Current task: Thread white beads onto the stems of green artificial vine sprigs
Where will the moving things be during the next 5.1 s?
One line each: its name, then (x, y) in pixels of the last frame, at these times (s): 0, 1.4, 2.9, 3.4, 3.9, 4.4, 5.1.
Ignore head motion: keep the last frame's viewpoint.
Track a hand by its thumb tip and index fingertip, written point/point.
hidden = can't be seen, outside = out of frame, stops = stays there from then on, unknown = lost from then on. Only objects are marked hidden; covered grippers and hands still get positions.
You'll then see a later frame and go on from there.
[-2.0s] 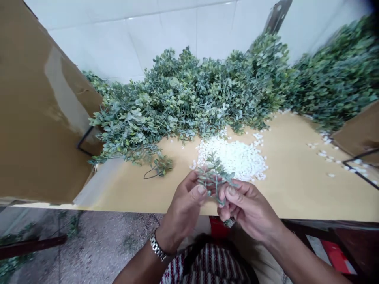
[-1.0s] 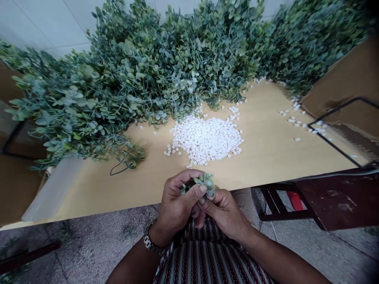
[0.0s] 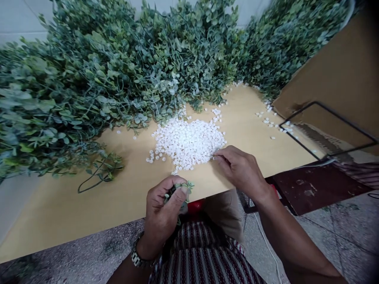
green artificial vine sprig: (179, 192) (192, 201) (192, 201) (194, 201) stops
small white bead: hidden (209, 198) (206, 200) (205, 200) (204, 196) (204, 191) (201, 189)
left hand: (186, 186)/(188, 194) (204, 199)/(208, 206) (200, 199)/(206, 209) (201, 198)/(205, 207) (201, 196)/(204, 204) (202, 195)/(206, 200) (202, 195)/(205, 198)
right hand: (219, 158)/(215, 158) (208, 195)/(208, 197) (206, 197)/(205, 200) (206, 199)/(205, 200) (207, 194)/(206, 194) (211, 194)/(208, 196) (210, 197)/(208, 200)

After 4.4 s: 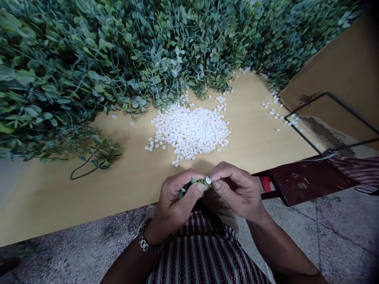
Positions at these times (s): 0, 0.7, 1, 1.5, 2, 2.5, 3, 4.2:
small white bead: (208, 181) (204, 178) (196, 179) (198, 174) (202, 179) (210, 184) (209, 185) (207, 192)
small white bead: hidden hidden hidden hidden (217, 182) (216, 187) (218, 189) (214, 191)
left hand: (205, 184)/(210, 189) (205, 185)/(209, 188) (198, 181)/(199, 189) (199, 177)/(201, 185) (205, 183)/(210, 187) (212, 188)/(217, 189) (210, 189)/(216, 192) (209, 191)/(217, 195)
right hand: (214, 184)/(211, 186) (212, 187)/(212, 190) (208, 186)/(207, 189) (221, 152)/(218, 155) (216, 183)/(216, 181) (217, 188)/(217, 185) (219, 188)/(218, 187) (213, 193)/(214, 192)

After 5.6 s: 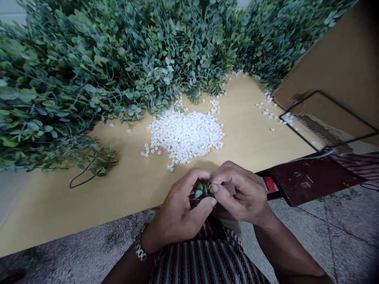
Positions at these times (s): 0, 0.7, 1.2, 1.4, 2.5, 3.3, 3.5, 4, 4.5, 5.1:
green artificial vine sprig: (203, 191) (198, 191) (184, 193) (181, 193) (186, 186) (189, 186) (191, 186) (196, 190) stops
left hand: (212, 197)/(216, 180) (205, 192)/(209, 192) (180, 180)/(183, 183) (178, 179)/(180, 182) (182, 172)/(186, 174) (186, 170)/(190, 173) (190, 172)/(193, 175) (199, 176)/(202, 178) (198, 175)/(202, 182) (196, 175)/(200, 180)
right hand: (216, 187)/(213, 193) (208, 188)/(209, 192) (192, 163)/(188, 166) (192, 162)/(191, 167) (203, 166)/(195, 166) (203, 168)/(199, 171) (208, 167)/(207, 171) (207, 174)/(207, 176) stops

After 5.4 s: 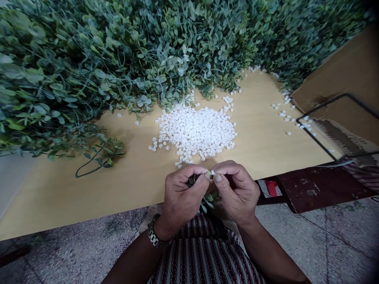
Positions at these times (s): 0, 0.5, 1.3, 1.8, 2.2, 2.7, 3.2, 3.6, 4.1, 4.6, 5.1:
green vine sprig with looped stem: (107, 153) (107, 153) (107, 153) (107, 153) (109, 156) (136, 196) (186, 198) (179, 197) (164, 196) (185, 204) (191, 204)
left hand: (206, 175)/(211, 182) (206, 175)/(211, 183) (236, 229)/(244, 239) (173, 190)/(173, 200) (112, 164)/(106, 152) (137, 201)/(146, 192) (194, 205)/(199, 193) (191, 201)/(190, 198) (183, 194)/(178, 192) (202, 200)/(209, 206) (205, 201)/(214, 207)
right hand: (215, 176)/(215, 176) (214, 180)/(212, 178) (249, 174)/(243, 175) (213, 181)/(207, 176) (212, 182)/(208, 177) (197, 193)/(190, 179) (202, 196)/(198, 200) (202, 194)/(198, 203) (201, 169)/(196, 171) (215, 195)/(214, 196) (216, 195)/(213, 196)

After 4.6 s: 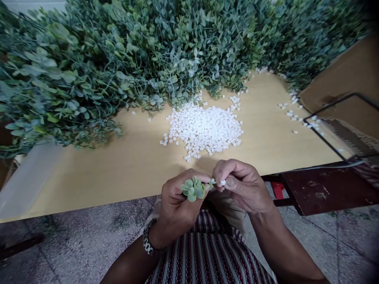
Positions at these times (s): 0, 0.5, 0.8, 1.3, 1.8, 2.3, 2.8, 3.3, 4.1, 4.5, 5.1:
small white bead: (223, 182) (222, 184) (220, 185) (217, 186) (216, 185) (215, 186) (214, 185) (214, 183) (213, 181) (214, 181) (213, 184)
left hand: (211, 186)/(217, 190) (214, 187)/(222, 191) (211, 190)/(218, 196) (209, 189)/(216, 194) (208, 188)/(216, 192) (207, 190)/(215, 191) (208, 188)/(214, 191) (209, 187)/(212, 195) (206, 183)/(209, 180) (211, 185)/(215, 185) (208, 186)/(208, 197)
right hand: (223, 181)/(222, 183) (223, 182)/(221, 183) (221, 184)/(219, 184) (217, 186)/(217, 186) (216, 184)/(217, 185) (216, 184)/(216, 187) (215, 183)/(215, 186) (213, 186)/(216, 188) (214, 179)/(213, 180) (216, 181)/(215, 183) (214, 181)/(216, 186)

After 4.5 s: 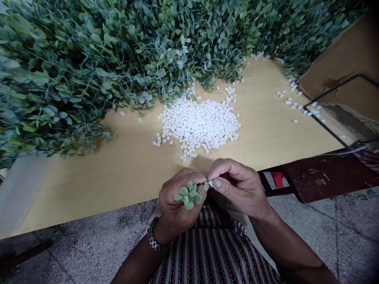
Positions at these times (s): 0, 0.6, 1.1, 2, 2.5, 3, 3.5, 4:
green vine sprig with looped stem: (190, 194) (190, 194) (192, 194) (193, 190) (204, 187) (193, 185) (181, 176) (194, 181)
small white bead: (211, 183) (210, 187) (209, 186) (209, 185) (206, 183) (203, 180) (200, 178) (214, 186)
left hand: (208, 187)/(212, 188) (205, 188)/(205, 201) (207, 188)/(206, 202) (208, 187)/(206, 199) (222, 196)/(213, 188) (198, 183)/(201, 190) (184, 174)/(185, 176) (199, 180)/(200, 180)
right hand: (213, 183)/(212, 185) (211, 183)/(213, 188) (208, 182)/(211, 185) (209, 181)/(212, 183) (213, 179)/(213, 184) (207, 189)/(202, 191) (195, 155)/(194, 158) (210, 175)/(209, 174)

